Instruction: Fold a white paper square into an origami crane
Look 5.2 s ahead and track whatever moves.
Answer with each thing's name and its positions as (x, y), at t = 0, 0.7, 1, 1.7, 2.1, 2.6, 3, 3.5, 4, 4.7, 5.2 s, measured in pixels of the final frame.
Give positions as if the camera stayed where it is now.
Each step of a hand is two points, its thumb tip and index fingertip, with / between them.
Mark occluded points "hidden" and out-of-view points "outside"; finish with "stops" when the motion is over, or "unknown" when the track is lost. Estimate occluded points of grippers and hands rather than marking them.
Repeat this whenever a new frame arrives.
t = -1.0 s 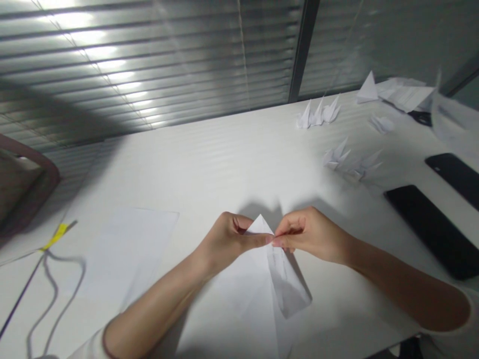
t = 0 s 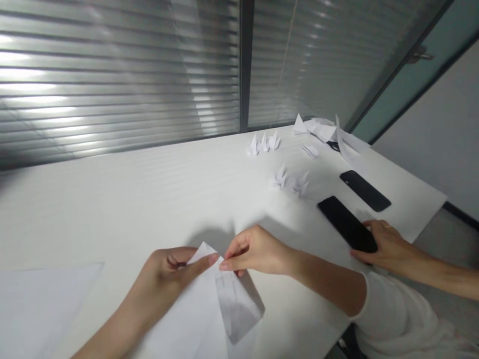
creased white paper square with handwriting: (207, 309) (211, 318) (212, 317) (230, 290) (234, 273) (227, 256) (222, 254) (223, 244) (226, 239) stops
left hand: (217, 260)/(211, 279) (217, 259)/(213, 270) (217, 257)/(216, 265) (207, 249)/(205, 265) (198, 249)/(189, 286) (206, 295)/(221, 267) (204, 303)/(208, 264) (205, 294)/(210, 262) (213, 306)/(222, 267) stops
right hand: (211, 278)/(222, 269) (219, 285)/(228, 279) (219, 269)/(227, 279) (239, 240)/(237, 249) (245, 232)/(234, 216) (242, 278)/(225, 262) (254, 316)/(226, 280) (241, 271)/(229, 274) (246, 248)/(236, 235) (245, 247)/(231, 248) (235, 266)/(219, 260)

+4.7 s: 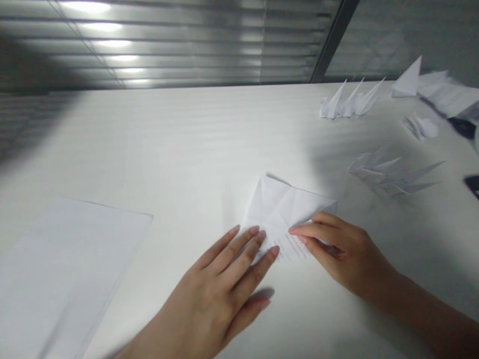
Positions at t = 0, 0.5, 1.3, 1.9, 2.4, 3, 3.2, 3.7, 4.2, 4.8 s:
creased white paper square with handwriting: (285, 220) (284, 220) (282, 224) (285, 222) (286, 223) (283, 224) (280, 224) (281, 223) (281, 223) (278, 231)
left hand: (269, 295)/(282, 254) (268, 294)/(281, 252) outside/(282, 281) (300, 354)/(287, 282) (297, 349)/(288, 286) (289, 325)/(277, 273) (288, 322)/(275, 271) (290, 322)/(280, 264) (293, 323)/(280, 262) (231, 309)/(249, 281)
right hand: (309, 238)/(292, 234) (297, 259)/(277, 246) (298, 260)/(279, 250) (302, 261)/(280, 251) (304, 264)/(282, 253) (298, 263)/(276, 247) (300, 265)/(276, 249) (301, 264)/(276, 249) (301, 265)/(275, 250) (294, 266)/(274, 256)

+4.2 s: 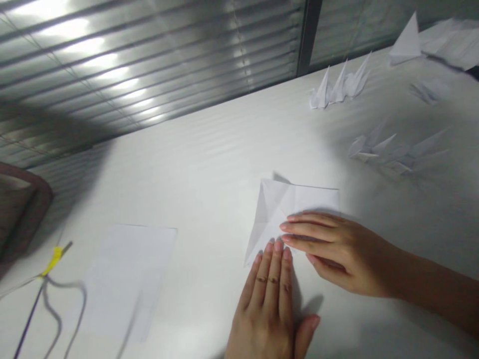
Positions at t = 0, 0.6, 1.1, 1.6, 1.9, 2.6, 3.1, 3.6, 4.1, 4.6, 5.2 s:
creased white paper square with handwriting: (287, 219) (283, 227) (258, 225) (253, 237) (254, 238) (260, 237) (262, 239) (261, 240) (258, 239) stops
left hand: (310, 309)/(290, 255) (249, 299)/(259, 274) (266, 291)/(260, 256) (278, 305)/(272, 263) (268, 311)/(266, 273) (245, 270)/(245, 285) (247, 273)/(245, 295) (246, 271)/(244, 290) (248, 270)/(260, 248) (272, 295)/(287, 262) (273, 300)/(285, 265)
right hand: (310, 256)/(282, 245) (302, 257)/(282, 250) (314, 248)/(299, 248) (299, 247)/(289, 237) (299, 249)/(290, 240) (298, 241)/(303, 246) (300, 234)/(310, 243) (300, 233)/(312, 242) (298, 233)/(313, 240) (300, 233)/(312, 241) (303, 232)/(312, 238)

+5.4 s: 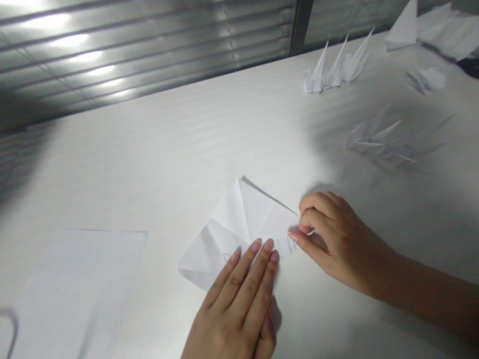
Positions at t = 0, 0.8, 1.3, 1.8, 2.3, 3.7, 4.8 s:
creased white paper square with handwriting: (244, 238) (241, 238) (237, 240) (245, 237) (246, 237) (251, 232) (255, 231)
left hand: (261, 302)/(278, 260) (260, 297)/(283, 263) (260, 292)/(283, 260) (259, 294)/(284, 262) (326, 291)/(318, 240) (322, 282)/(315, 240) (323, 283)/(321, 239)
right hand: (295, 232)/(304, 238) (314, 219)/(320, 223) (333, 209)/(320, 211) (308, 212)/(291, 217) (305, 218)/(290, 220) (307, 216)/(285, 222) (306, 217)/(285, 221)

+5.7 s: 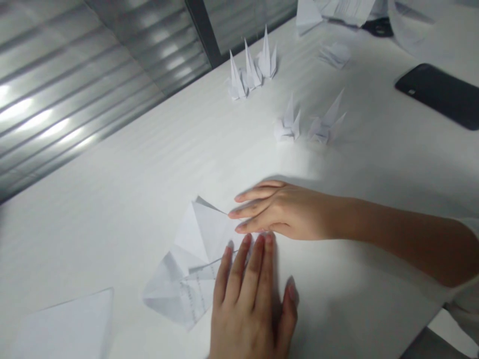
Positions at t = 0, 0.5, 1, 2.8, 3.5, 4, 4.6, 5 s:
creased white paper square with handwriting: (204, 261) (201, 263) (204, 265) (202, 271) (215, 256) (219, 265) (219, 272) (226, 279)
left hand: (287, 283)/(274, 245) (288, 287)/(275, 249) (294, 301)/(283, 265) unknown
right hand: (258, 230)/(241, 237) (258, 234)/(239, 234) (257, 244)/(240, 236) (259, 241)/(238, 237) (256, 257)/(223, 257) (264, 274)/(231, 263) (267, 283)/(249, 285) (266, 301)/(251, 301)

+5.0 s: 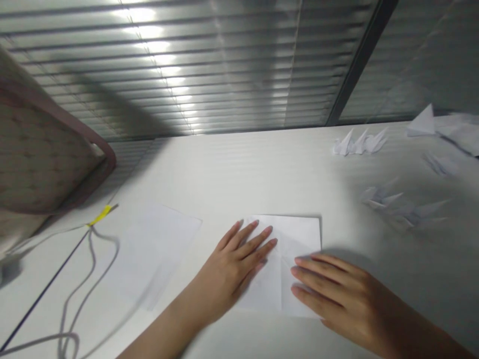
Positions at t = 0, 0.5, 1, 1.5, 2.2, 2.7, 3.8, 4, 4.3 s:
creased white paper square with handwriting: (281, 263) (292, 248) (292, 254) (291, 253) (292, 252) (295, 256) (293, 256) (294, 256) (295, 260)
left hand: (259, 268)/(280, 243) (276, 302)/(291, 268) (271, 276)/(260, 278) (268, 273)/(258, 279) (272, 298)/(285, 285) (313, 356)/(306, 300) (253, 278)/(251, 288) (256, 283)/(253, 294) (252, 287)/(254, 300)
right hand: (315, 301)/(295, 294) (318, 286)/(306, 284) (315, 269)/(314, 268) (318, 266)/(309, 267) (315, 273)/(299, 275) (320, 279)/(298, 274) (325, 279)/(299, 269) (323, 281)/(299, 266) (324, 285)/(299, 268)

